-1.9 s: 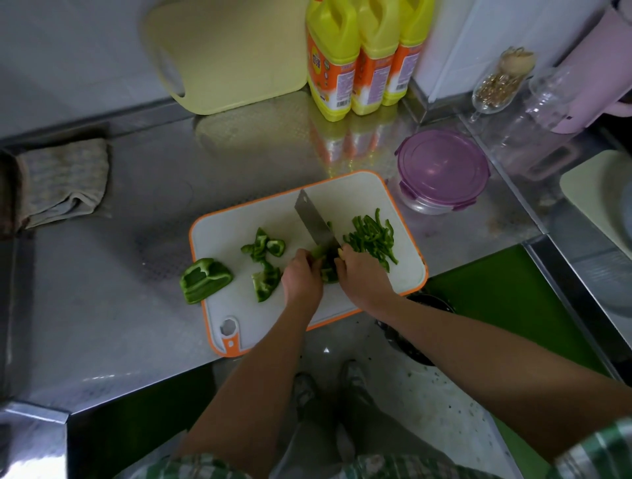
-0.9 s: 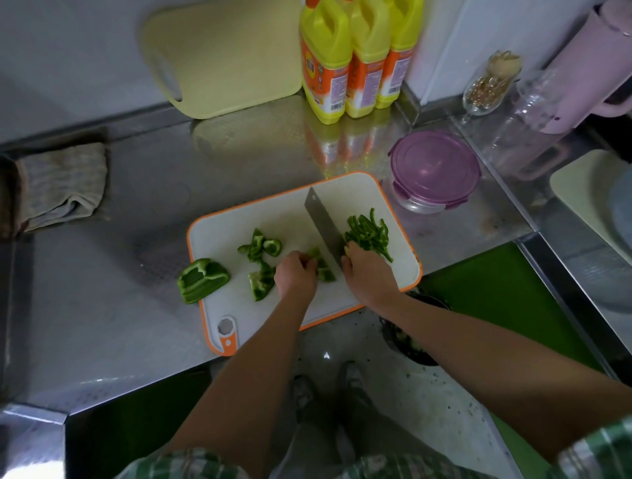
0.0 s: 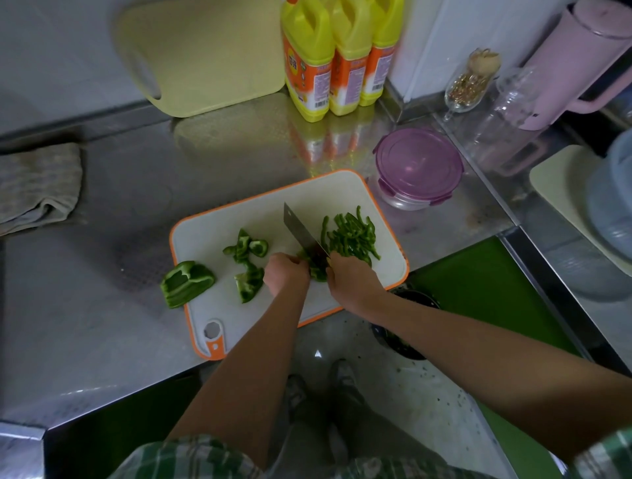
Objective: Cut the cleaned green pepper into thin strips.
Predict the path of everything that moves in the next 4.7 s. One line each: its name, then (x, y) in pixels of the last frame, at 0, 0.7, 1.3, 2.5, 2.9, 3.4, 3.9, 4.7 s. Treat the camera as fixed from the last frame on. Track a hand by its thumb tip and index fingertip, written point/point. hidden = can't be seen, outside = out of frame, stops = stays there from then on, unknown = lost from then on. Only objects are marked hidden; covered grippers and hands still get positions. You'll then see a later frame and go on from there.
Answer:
kitchen cleaver: (307, 240) (309, 230) (305, 234) (304, 235) (299, 231) (309, 230) (308, 238) (314, 227)

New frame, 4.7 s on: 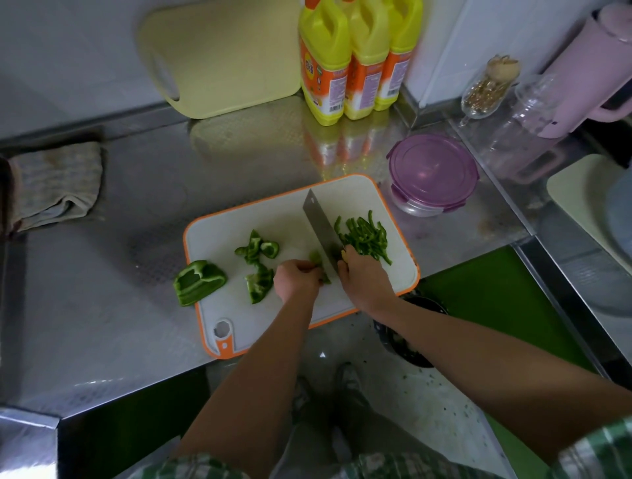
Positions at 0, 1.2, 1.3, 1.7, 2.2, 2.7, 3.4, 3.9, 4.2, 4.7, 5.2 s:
kitchen cleaver: (325, 231) (308, 236) (309, 236) (308, 234) (312, 235) (311, 235) (313, 232) (310, 233) (306, 233) (319, 227) (319, 240)
left hand: (319, 267)/(313, 265) (316, 267)/(311, 266) (316, 267)/(311, 265) (317, 268)/(312, 265) (304, 258)/(305, 262) (307, 257)/(307, 260) (308, 257)/(307, 260) (306, 257)/(309, 261) (307, 259)/(311, 263) (308, 257)/(313, 265) (319, 273)/(317, 273)
right hand: (341, 258)/(346, 260) (328, 261)/(333, 263) (331, 260)/(335, 263) (328, 259)/(332, 262) (331, 259)/(336, 264) (333, 262)/(334, 265) (330, 254)/(334, 255) (328, 256)/(332, 258) (328, 259)/(329, 259) (335, 248)/(341, 249) (337, 267)/(343, 271)

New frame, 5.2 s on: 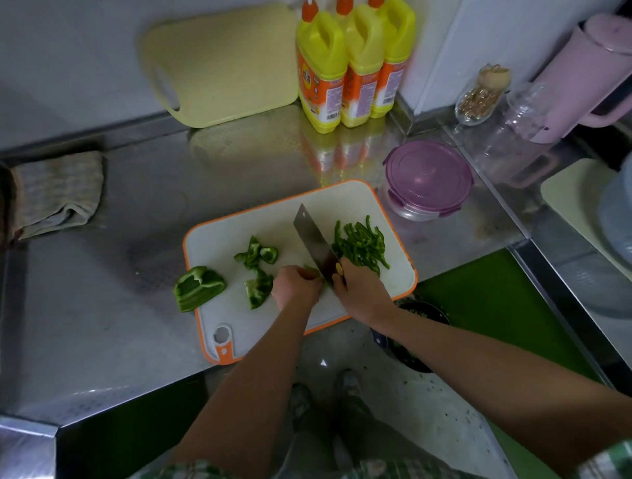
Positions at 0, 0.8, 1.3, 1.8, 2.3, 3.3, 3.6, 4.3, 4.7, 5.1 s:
kitchen cleaver: (317, 245) (311, 245) (314, 239) (312, 240) (304, 257) (295, 248) (288, 247) (258, 263) (245, 272) (249, 269)
large green pepper section: (199, 288) (199, 288) (199, 288) (199, 288) (199, 288) (200, 281) (208, 279) (221, 288) (214, 295) (214, 295)
bunch of green pepper trimmings: (257, 270) (257, 270) (257, 270) (257, 270) (257, 270) (257, 270) (257, 270) (244, 278) (231, 281) (221, 282)
left hand: (318, 278)/(316, 278) (320, 273)/(321, 279) (303, 270)/(306, 266) (294, 272)/(297, 269) (259, 281)/(241, 273) (224, 289)/(217, 289) (201, 289)/(200, 290) (211, 291)/(202, 293) (200, 301)/(191, 303) (202, 300)/(193, 301)
right hand: (335, 271)/(342, 275) (332, 267)/(337, 268) (331, 266)/(336, 271) (329, 265)/(334, 272) (324, 274)/(329, 281) (307, 266)/(314, 272) (299, 265)/(305, 272) (273, 287)/(276, 278) (260, 301)/(264, 289) (265, 294)/(268, 282)

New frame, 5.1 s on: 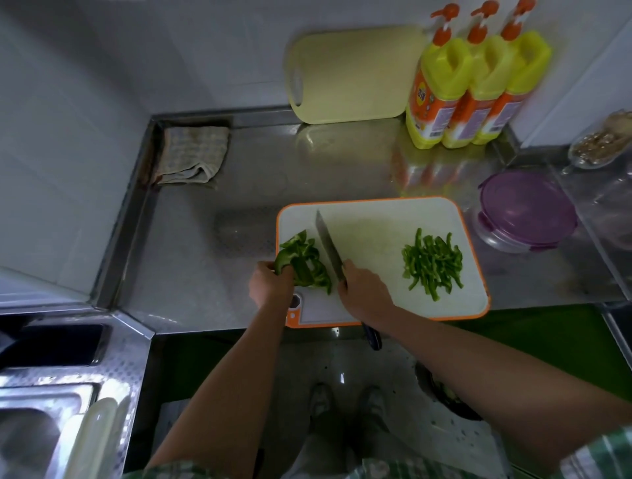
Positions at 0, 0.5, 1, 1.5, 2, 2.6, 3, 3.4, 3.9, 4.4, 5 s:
kitchen cleaver: (332, 251) (398, 240) (404, 248) (406, 250) (403, 245) (376, 250) (369, 254) (357, 251) (394, 232) (355, 250) (407, 252)
large green pepper section: (293, 266) (364, 258) (374, 266) (378, 264) (368, 268) (367, 265) (366, 266) (354, 270) (344, 258) (327, 269) (345, 266)
left hand: (286, 266)/(277, 265) (358, 262)/(346, 251) (378, 270)/(359, 268) (382, 268)/(367, 289) (350, 254)/(350, 259) (361, 260)/(361, 271) (360, 261)/(362, 272) (352, 264)/(350, 269) (338, 254)/(333, 250) (316, 262)/(310, 257) (340, 262)/(330, 259)
right hand: (341, 276)/(344, 267) (406, 266)/(409, 271) (411, 279)/(416, 284) (414, 282)/(420, 287) (415, 276)/(422, 283) (396, 277)/(396, 271) (390, 280)/(391, 273) (379, 278)/(381, 255) (405, 258)/(408, 259) (365, 278)/(368, 279) (410, 278)/(416, 283)

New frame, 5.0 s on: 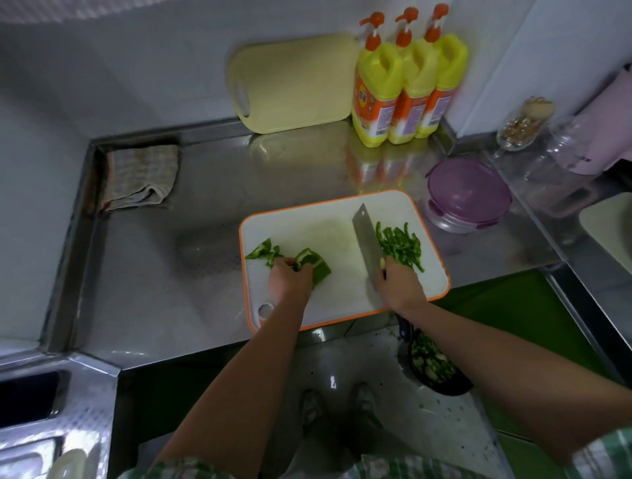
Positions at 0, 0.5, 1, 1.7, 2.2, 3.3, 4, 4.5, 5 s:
kitchen cleaver: (369, 246) (365, 237) (360, 239) (353, 241) (359, 235) (358, 228) (347, 237) (354, 234) (350, 240)
large green pepper section: (313, 268) (343, 265) (351, 267) stops
left hand: (307, 264)/(297, 263) (334, 267)/(328, 262) (341, 267)/(333, 263) (342, 268)/(335, 263) (341, 265)/(340, 270) (341, 263)/(336, 269) (340, 265)/(335, 267) stops
right hand: (375, 270)/(382, 274) (381, 265)/(386, 273) (378, 266)/(383, 272) (372, 271)/(373, 272) (376, 264)/(379, 269) (373, 252)/(375, 255) (366, 267)/(368, 268) (372, 258)/(377, 265) (368, 269)/(371, 272)

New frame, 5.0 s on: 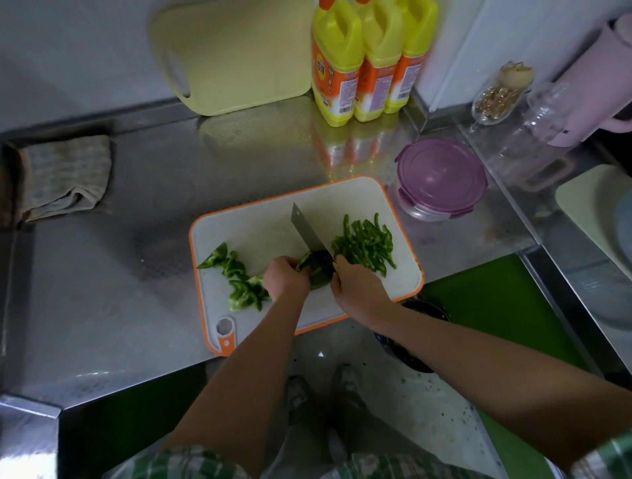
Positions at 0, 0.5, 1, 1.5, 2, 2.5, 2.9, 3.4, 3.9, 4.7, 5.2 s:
kitchen cleaver: (313, 241) (320, 232) (321, 243) (314, 239) (321, 229) (312, 238) (307, 241) (321, 231) (320, 241) (312, 230) (314, 242)
right hand: (335, 271)/(338, 275) (338, 258)/(340, 261) (342, 268)/(345, 273) (335, 269)/(335, 272) (340, 254)/(344, 260) (334, 262)/(336, 263) (332, 268)/(332, 267) (339, 256)/(345, 262) (340, 268)/(343, 273) (329, 256)/(331, 258) (337, 266)/(336, 262)

